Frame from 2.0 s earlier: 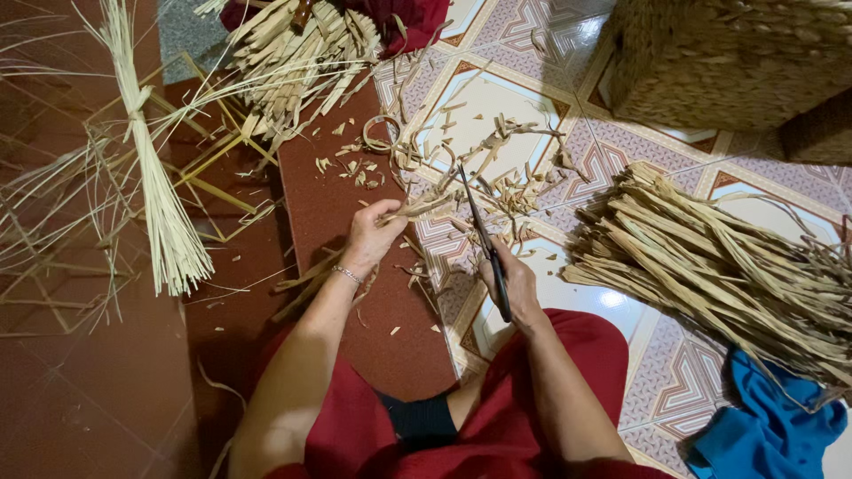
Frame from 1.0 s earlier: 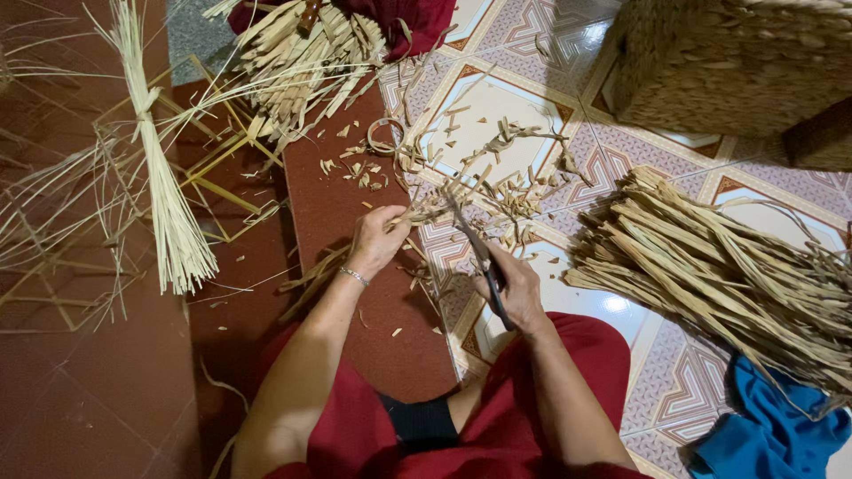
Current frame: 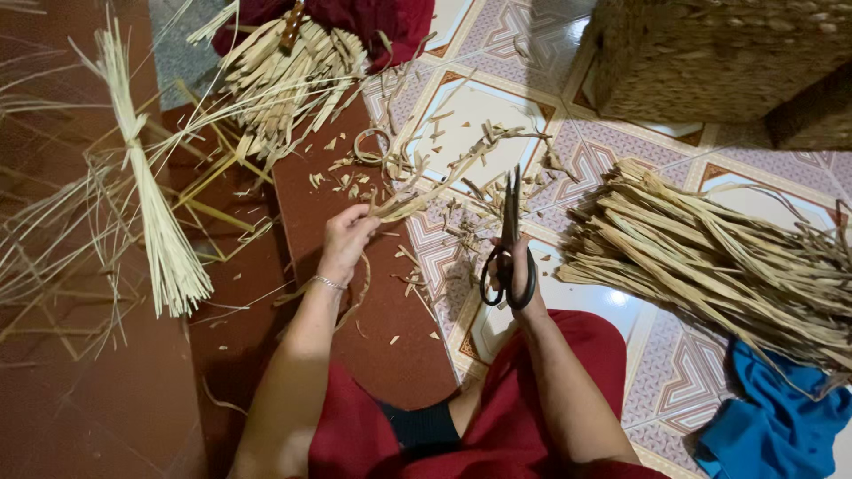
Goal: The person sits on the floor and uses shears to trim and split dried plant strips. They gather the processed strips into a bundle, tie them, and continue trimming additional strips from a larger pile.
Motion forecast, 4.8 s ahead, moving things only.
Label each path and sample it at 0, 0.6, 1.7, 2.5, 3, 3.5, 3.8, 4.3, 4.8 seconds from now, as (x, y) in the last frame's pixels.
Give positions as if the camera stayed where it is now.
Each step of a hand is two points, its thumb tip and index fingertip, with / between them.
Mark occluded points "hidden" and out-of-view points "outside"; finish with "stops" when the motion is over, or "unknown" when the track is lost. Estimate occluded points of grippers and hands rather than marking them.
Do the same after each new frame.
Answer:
black-handled shears: (510, 246) (505, 245) (465, 270) stops
handful of dried plant strips: (386, 213) (389, 219) (481, 246) (542, 266) (567, 265) (769, 269) (760, 274) hidden hidden
single dried plant strip: hidden hidden hidden hidden hidden (415, 184) (415, 170) (386, 169) (379, 239)
left hand: (377, 221)/(379, 213) (370, 226)/(376, 223) (465, 259)/(457, 260) (480, 294)/(482, 260) (486, 233)/(489, 234) (423, 193)/(433, 191) (438, 188)/(448, 189) (394, 160)/(413, 162) (349, 228)/(358, 227)
right hand: (526, 237)/(492, 241) (516, 237)/(485, 244) (432, 312)/(438, 271) (567, 255)/(557, 259) (599, 258)/(588, 262) (794, 266)/(782, 265) (791, 275)/(775, 284) (737, 279)/(730, 296) (615, 273)/(641, 199)

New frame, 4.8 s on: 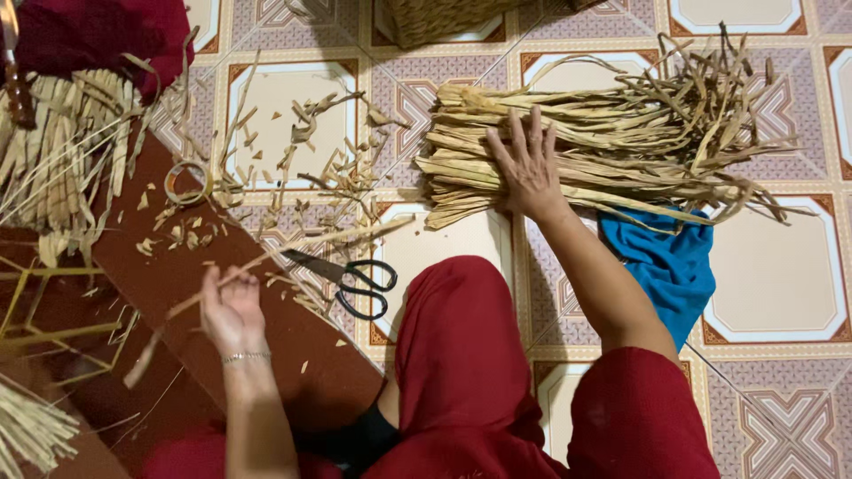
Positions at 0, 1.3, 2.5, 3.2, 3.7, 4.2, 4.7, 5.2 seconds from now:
large bundle of dried plant strips: (592, 149) (585, 154) (583, 162) (549, 200) (539, 207) (534, 205) (528, 209) (528, 209)
single dried plant strip: (246, 270) (284, 272) (286, 278) (396, 226) (404, 246) (407, 240) (414, 246) (437, 192)
left hand: (206, 275)/(216, 268) (260, 275)/(264, 267) (251, 287)/(256, 279) (397, 221)/(405, 215) (414, 234)/(421, 229) (422, 237)/(422, 225) (432, 239)/(432, 228) (432, 198)/(427, 194)
right hand: (498, 208)/(491, 129) (487, 182)/(500, 117) (493, 166)/(504, 123) (463, 184)/(474, 145) (458, 188)/(468, 134) (430, 209)/(456, 151) (466, 132)/(480, 133) (449, 167)/(447, 159)

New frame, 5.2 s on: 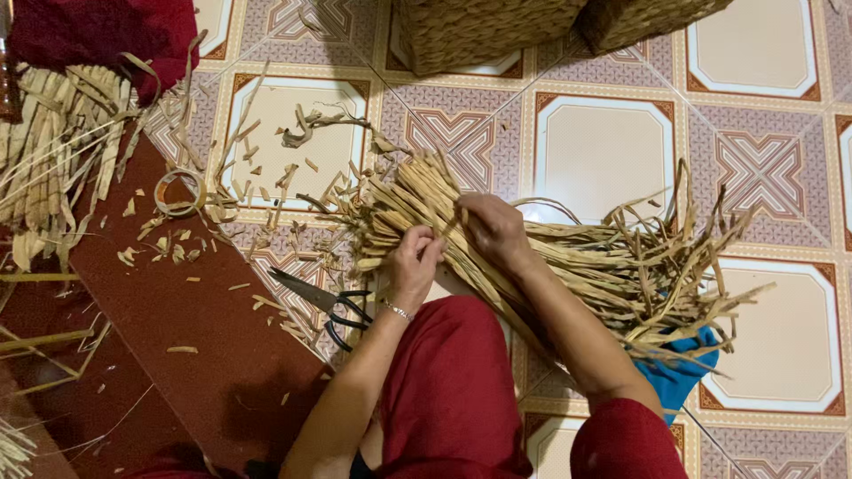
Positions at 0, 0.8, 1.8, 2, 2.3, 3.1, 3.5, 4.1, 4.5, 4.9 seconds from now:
single dried plant strip: (446, 233) (441, 222) (451, 224) (453, 222) (455, 220) (451, 221) (458, 213) (453, 213) (450, 208) (446, 208)
left hand: (440, 238)/(435, 233) (439, 232)/(438, 225) (444, 232)/(438, 240) (445, 234)/(437, 247) (452, 238)/(446, 252) (450, 247)/(444, 257) (442, 230)/(448, 236) (440, 222)/(445, 211) (438, 217)/(435, 208) (439, 228)/(444, 214)
right hand: (460, 209)/(459, 202) (442, 215)/(445, 205) (459, 213)/(456, 211) (465, 203)/(467, 204) (460, 192)/(467, 197) (455, 184)/(466, 192) (473, 184)/(475, 195) (464, 221)/(462, 223) (452, 220)/(458, 217) (433, 230)/(440, 212)

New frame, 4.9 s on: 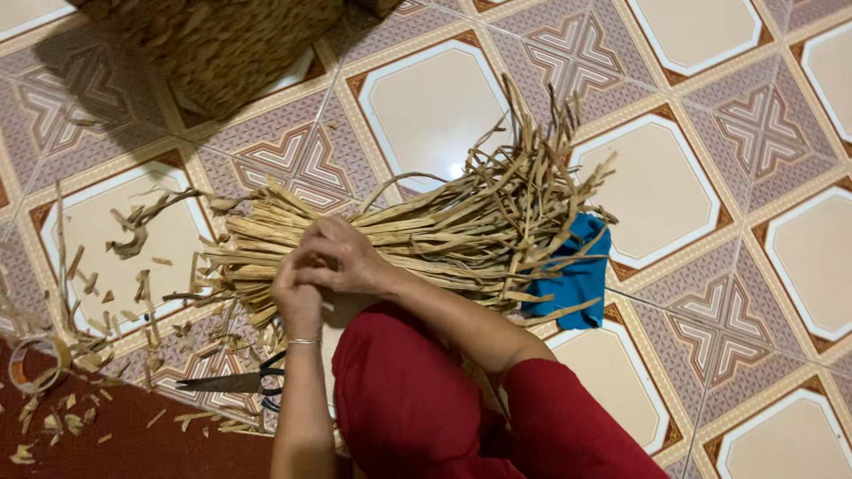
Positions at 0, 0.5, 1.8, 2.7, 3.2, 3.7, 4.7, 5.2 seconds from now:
large bundle of dried plant strips: (406, 239) (417, 236) (420, 254) (375, 246) (304, 209) stops
single dried plant strip: (309, 246) (319, 252) (330, 245) (348, 239) hidden hidden (294, 254) (294, 254)
left hand: (315, 266)/(315, 249) (319, 255)/(317, 247) (338, 247)/(327, 253) (96, 355)/(96, 356) outside outside outside outside
right hand: (302, 275)/(301, 256) (320, 242)/(316, 236) (349, 224)/(344, 223) (344, 202)/(351, 193) (288, 210)/(293, 220) (252, 255)/(256, 246) (262, 284)/(263, 276) (262, 284)/(259, 282)

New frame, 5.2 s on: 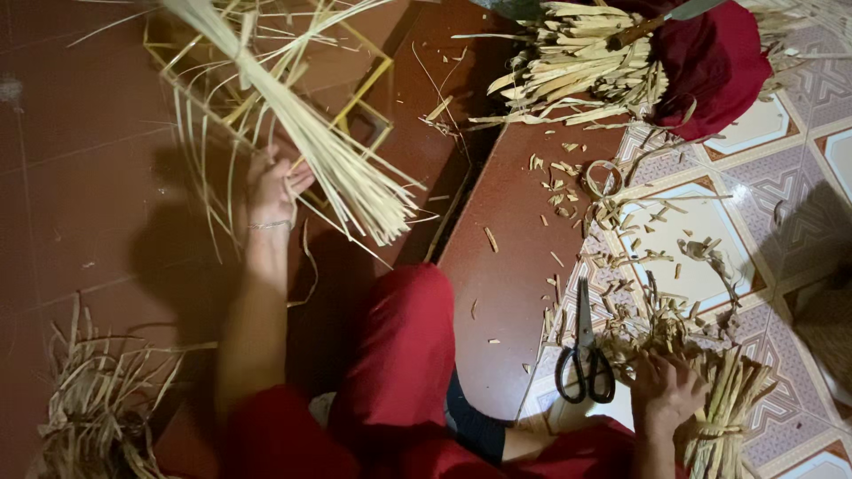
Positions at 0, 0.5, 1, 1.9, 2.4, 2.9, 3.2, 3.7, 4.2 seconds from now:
black-handled shears: (584, 346) (584, 346) (618, 341) (603, 333) (614, 328) (612, 322) (612, 319) (604, 327) (590, 371)
tied bundle of thin pale reeds: (282, 104) (175, 144) (192, 198) (177, 217) stops
yellow wire box frame: (273, 87) (176, 138) (193, 205) (177, 194) stops
thin pale reed strands: hidden (385, 200) (385, 200) (385, 200) (411, 194) (447, 124) (434, 152) (425, 207) (468, 160)
single dried plant strip: (439, 233) (439, 233) (439, 233) (439, 233) (439, 233) (439, 233) (439, 233) (436, 220) (471, 182)
left hand: (286, 159)/(277, 144) (213, 195)/(197, 185) (226, 238)/(214, 234) (404, 226)/(412, 219) (412, 200)/(411, 187) (473, 155)/(475, 146) (448, 169)/(448, 163) (435, 219)/(434, 216) (469, 192)/(461, 186)
right hand: (647, 356)/(654, 357) (622, 348)/(627, 340) (589, 347)/(602, 330) (592, 343)/(614, 339) (602, 344)/(618, 341) (596, 348)/(613, 343) (595, 344)/(611, 339) (588, 345)/(602, 343) (579, 395)/(605, 386)

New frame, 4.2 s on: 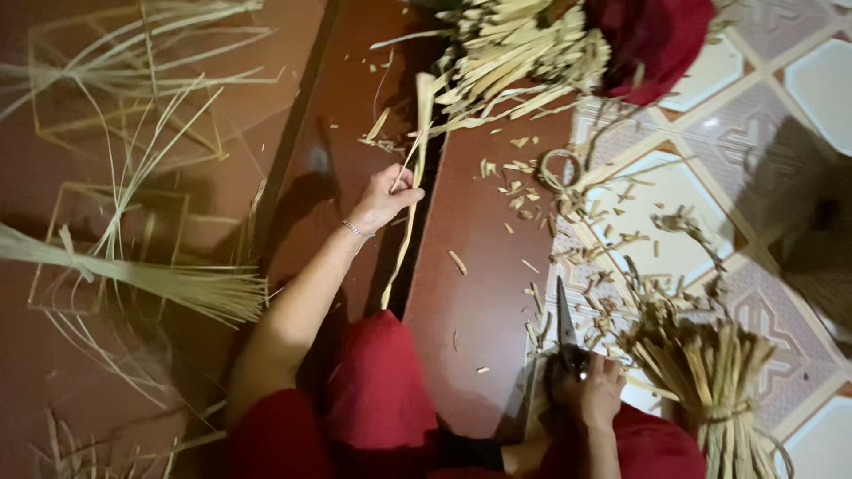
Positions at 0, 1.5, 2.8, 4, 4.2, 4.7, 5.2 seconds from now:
black-handled shears: (568, 346) (578, 363) (600, 375) (560, 363) stops
thin pale reed strands: (397, 176) (598, 416) (582, 417) (482, 362) (509, 375) (649, 449) (750, 441)
single dried plant strip: (415, 186) (524, 355) (503, 363) (556, 275) (670, 266) (668, 244) outside
left hand: (419, 194)/(410, 189) (512, 342)/(508, 338) (499, 359)/(495, 357) (484, 283)/(476, 285) (461, 270)/(468, 265) (521, 323)/(530, 312) (544, 322)/(564, 317)
right hand: (564, 368)/(588, 354) (584, 380)/(580, 342) (607, 385)/(579, 367) (583, 364)/(575, 357) (655, 363)/(650, 358) (630, 352)/(614, 350) (780, 450)/(761, 439)

